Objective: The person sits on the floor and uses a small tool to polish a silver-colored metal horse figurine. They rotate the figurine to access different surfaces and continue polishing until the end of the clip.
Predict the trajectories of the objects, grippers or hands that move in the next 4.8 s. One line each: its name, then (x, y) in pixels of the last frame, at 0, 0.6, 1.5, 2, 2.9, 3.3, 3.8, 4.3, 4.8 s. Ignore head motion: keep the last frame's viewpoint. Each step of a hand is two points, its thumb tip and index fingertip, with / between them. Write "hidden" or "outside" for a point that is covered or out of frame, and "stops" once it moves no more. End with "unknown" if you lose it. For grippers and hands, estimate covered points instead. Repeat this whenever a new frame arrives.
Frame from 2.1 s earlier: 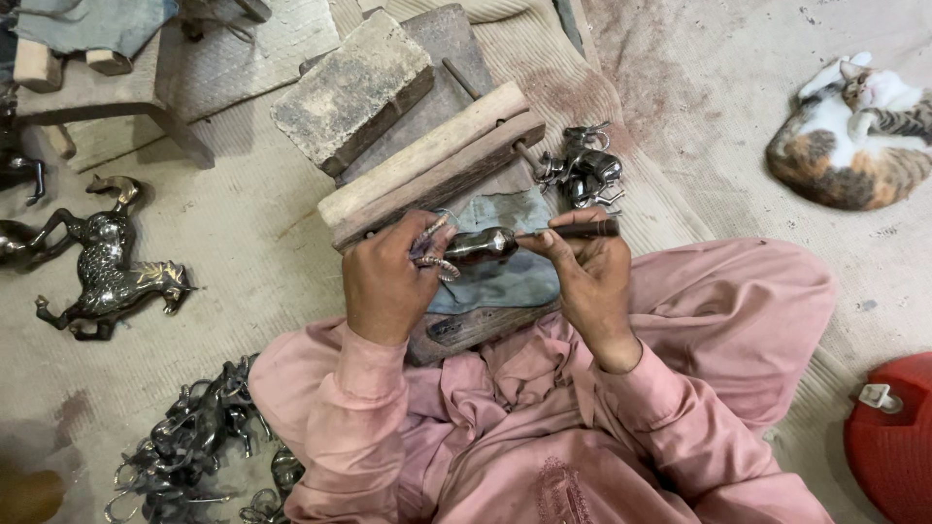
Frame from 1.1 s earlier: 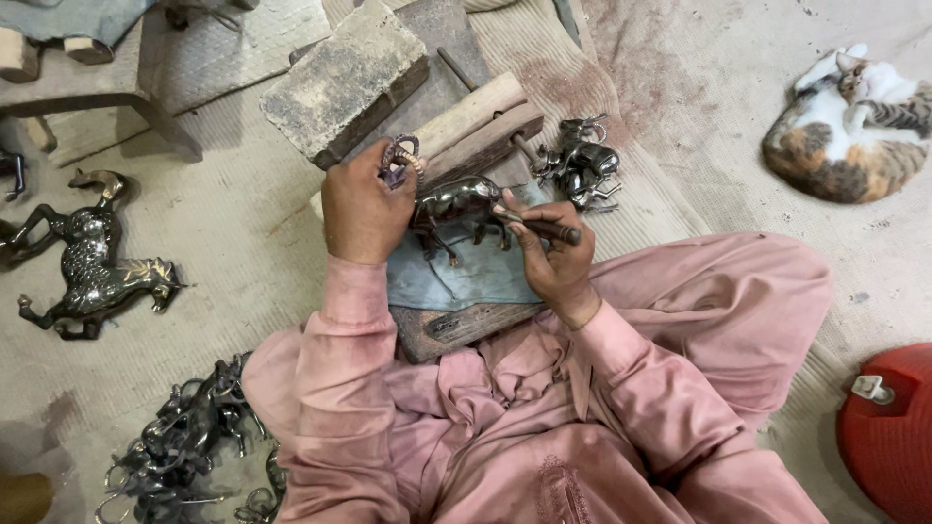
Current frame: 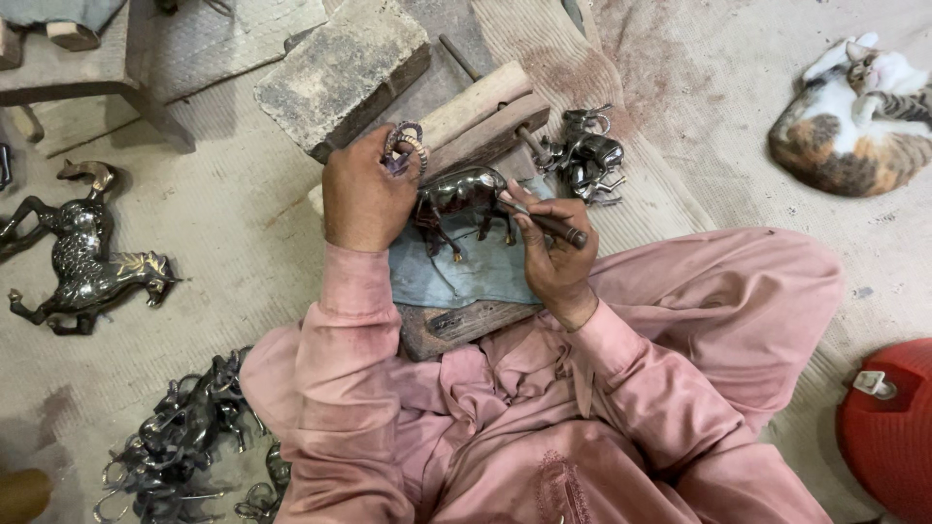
shiny metal horned animal figurine: (451, 192) (451, 191) (491, 331) (491, 333) (489, 329) (489, 327) (488, 317) (489, 298) (483, 282)
small tool with dark handle: (549, 224) (541, 221) (569, 295) (559, 290) (555, 287) (565, 293) (578, 298) stops
left hand: (420, 154)/(399, 124) (417, 151)/(405, 133) (480, 355)/(478, 333) (472, 362)/(478, 336) (469, 358)/(472, 334) (468, 355)/(471, 331) (475, 347)/(470, 319) (455, 336)/(461, 299) (458, 298)/(460, 270)
right hand: (521, 217)/(534, 209) (517, 219)/(530, 210) (544, 310)/(542, 296) (531, 303)/(533, 295) (532, 309)/(538, 298) (542, 311)/(548, 302) (557, 312)/(557, 299) (560, 306)/(563, 296) (557, 298)/(567, 288)

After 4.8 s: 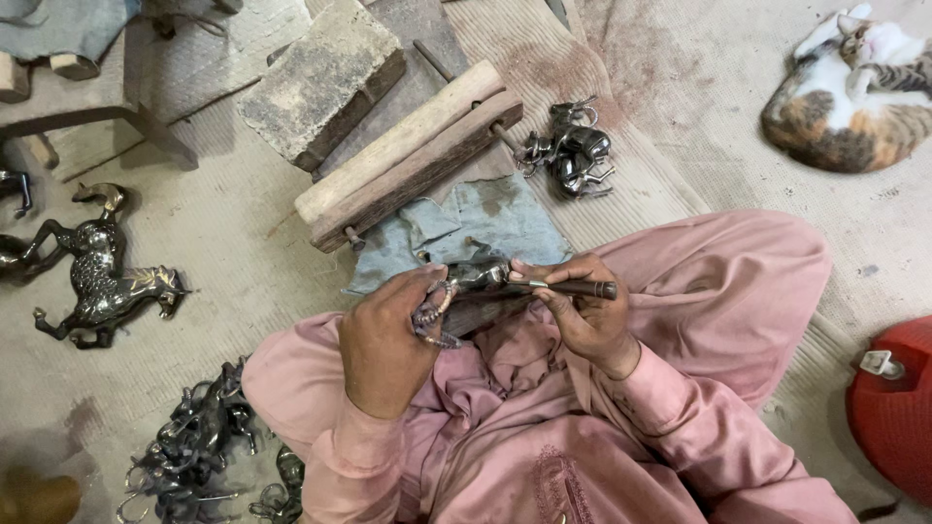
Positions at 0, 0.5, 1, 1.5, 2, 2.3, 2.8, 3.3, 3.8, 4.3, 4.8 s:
shiny metal horned animal figurine: (466, 278) (450, 215) (444, 202) (438, 195) (437, 194) (437, 191) (438, 197) (443, 218) (458, 242) (447, 237) (451, 247)
small tool with dark handle: (569, 287) (548, 200) (542, 195) (535, 207) (525, 232) (522, 228) (552, 210) (564, 223) (548, 230) (521, 236) (541, 271)
left hand: (442, 294)/(443, 267) (420, 198)/(395, 186) (404, 180)/(385, 152) (400, 161)/(386, 140) (403, 157)/(385, 131) (400, 153)/(388, 139) (404, 205)/(398, 164) (407, 250)/(400, 201) (419, 304)/(389, 218) (476, 301)/(436, 193) (490, 330)/(403, 209)
right hand: (544, 291)/(552, 281) (519, 206)/(528, 195) (510, 201)/(520, 188) (504, 206)/(518, 194) (492, 222)/(506, 213) (492, 218)/(506, 210) (528, 213)/(539, 203) (540, 225)/(549, 213) (527, 236)/(532, 228) (502, 248)/(509, 231) (512, 276)/(520, 260)

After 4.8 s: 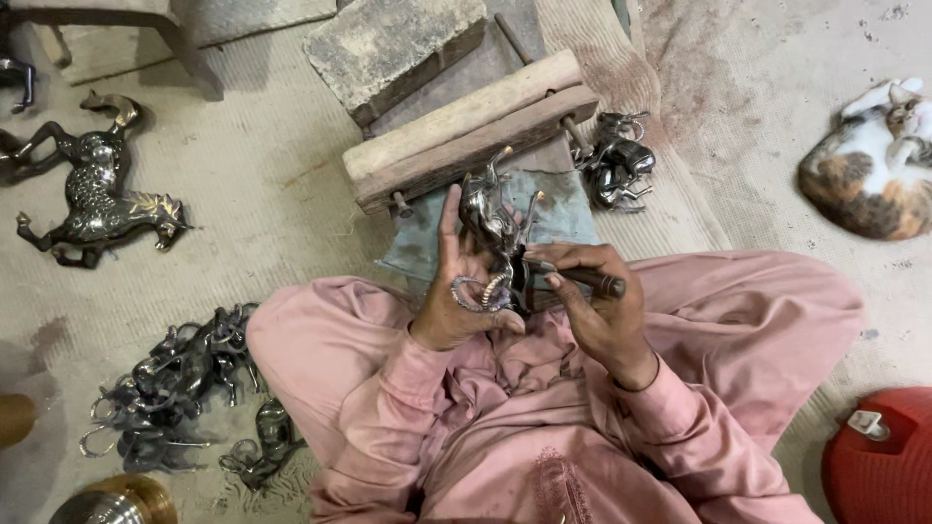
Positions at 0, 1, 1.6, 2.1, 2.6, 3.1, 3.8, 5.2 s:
small tool with dark handle: (580, 275) (562, 284) (567, 280) (569, 282) (570, 298) (571, 287) (569, 273) (564, 270)
left hand: (520, 324)/(449, 186) (527, 329)/(458, 198) (530, 328)/(460, 200) (528, 331)/(463, 204) (529, 330)/(464, 203) (529, 332)/(462, 204) (528, 325)/(460, 197) (524, 323)/(455, 199)
right hand: (549, 274)/(561, 260) (525, 273)/(542, 268) (537, 271)/(549, 263) (543, 276)/(553, 267) (544, 288)/(557, 280) (546, 285)/(553, 277) (539, 269)/(552, 257) (536, 266)/(545, 257)

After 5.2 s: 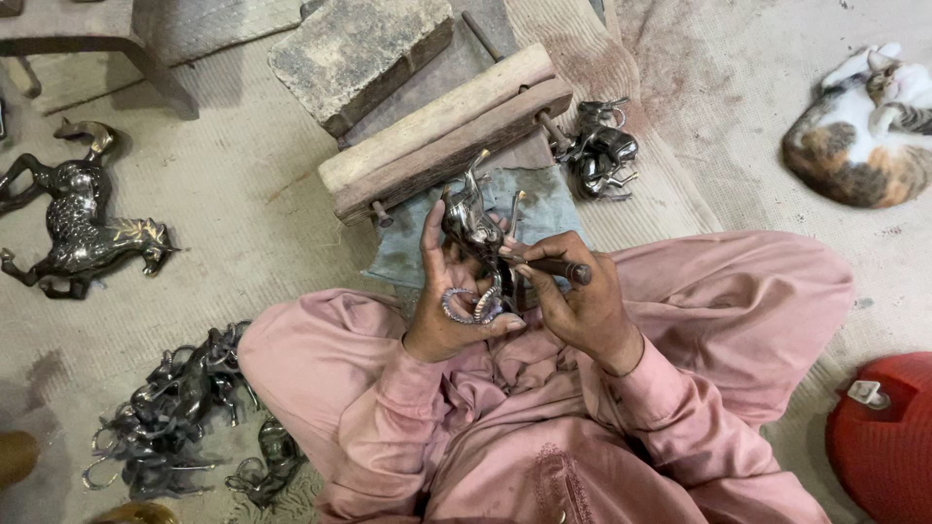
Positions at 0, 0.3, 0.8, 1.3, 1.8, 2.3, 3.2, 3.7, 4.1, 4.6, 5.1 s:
shiny metal horned animal figurine: (478, 233) (479, 233) (479, 231) (479, 233) (477, 232) (508, 226) (502, 198) (498, 214) (506, 219) stops
small tool with dark handle: (552, 266) (554, 267) (558, 284) (561, 271) (571, 279) (650, 248) (601, 268) (578, 248) (569, 228) (569, 213) (577, 247)
left hand: (516, 322)/(438, 203) (514, 322)/(438, 202) (514, 321)/(438, 201) (516, 323)/(438, 203) (511, 316)/(428, 199) (468, 265)/(475, 203) (509, 173)/(507, 140) (507, 187)/(505, 156) (513, 188)/(500, 124) (519, 186)/(498, 119) (521, 184)/(496, 115)
right hand: (524, 265)/(532, 255) (533, 266)/(537, 255) (532, 284)/(540, 271) (535, 276)/(541, 268) (544, 279)/(551, 267) (622, 242)/(633, 235) (572, 276)/(580, 262) (547, 252)/(555, 235) (533, 229)/(540, 213) (535, 220)/(544, 208) (542, 253)/(547, 237)

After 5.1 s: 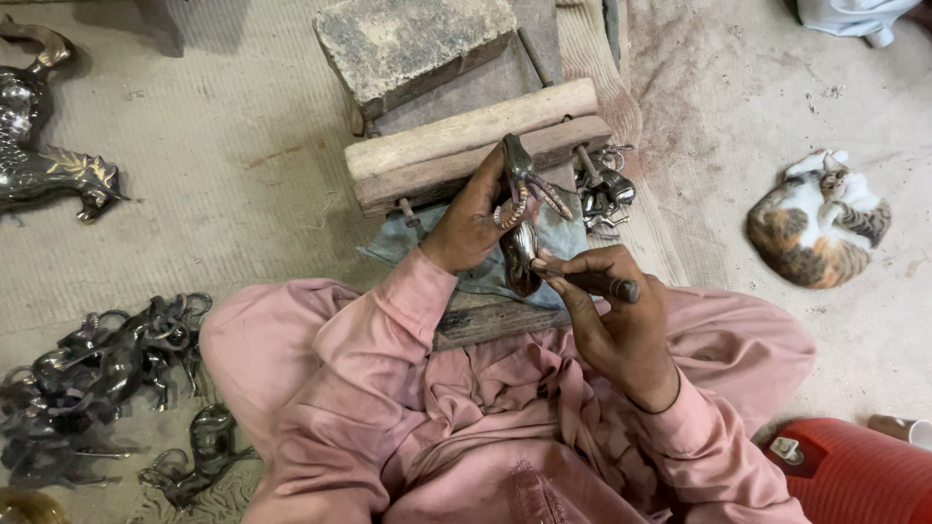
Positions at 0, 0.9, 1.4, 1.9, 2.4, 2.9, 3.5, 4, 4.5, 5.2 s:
shiny metal horned animal figurine: (520, 236) (507, 238) (501, 240) stops
small tool with dark handle: (594, 282) (591, 244) (588, 247) (586, 257) (584, 271) (579, 315) (576, 242) (576, 243) (573, 253) (578, 290)
left hand: (537, 208)/(524, 135) (525, 212)/(522, 177) (522, 211)/(513, 187) (517, 206)/(512, 183) (516, 204)/(510, 181) (513, 204)/(510, 183) (511, 209)/(503, 185) (507, 206)/(500, 183) stops
right hand: (557, 281)/(567, 267) (557, 246)/(571, 231) (549, 256)/(548, 246) (548, 267)/(557, 254) (553, 278)/(561, 265) (545, 308)/(562, 294) (544, 248)/(555, 235) (544, 251)/(549, 237) (542, 262)/(549, 249) (549, 290)/(558, 279)

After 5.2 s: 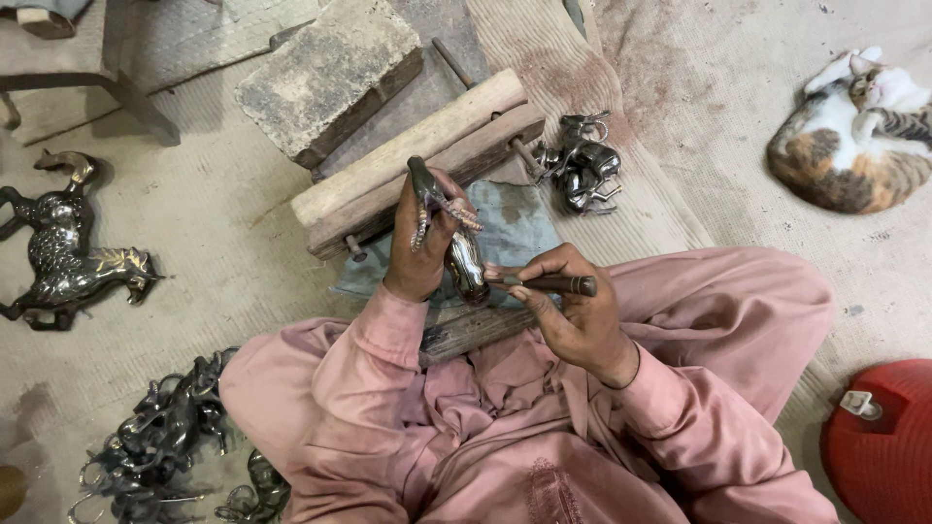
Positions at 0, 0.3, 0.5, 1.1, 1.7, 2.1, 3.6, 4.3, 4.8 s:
shiny metal horned animal figurine: (457, 246) (457, 242) (456, 241) (499, 251) (486, 278) (489, 277) (493, 274) (485, 274) (484, 275)
small tool with dark handle: (550, 282) (552, 290) (551, 294) (584, 195) (555, 215) (530, 239) (535, 240) (544, 252) (545, 271)
left hand: (451, 212)/(454, 191) (449, 212)/(453, 190) (448, 211)/(452, 186) (489, 284)/(476, 267) (546, 314)/(458, 248) (534, 292)/(444, 245) (529, 291)/(449, 242) (535, 304)/(447, 244) (531, 302)/(454, 241)
right hand: (521, 289)/(528, 275) (522, 293)/(532, 283) (524, 296)/(534, 286) (559, 201)/(569, 185) (522, 227)/(534, 212) (496, 246)/(502, 233) (503, 251)/(509, 238) (510, 259)/(518, 246) (517, 280)/(518, 264)

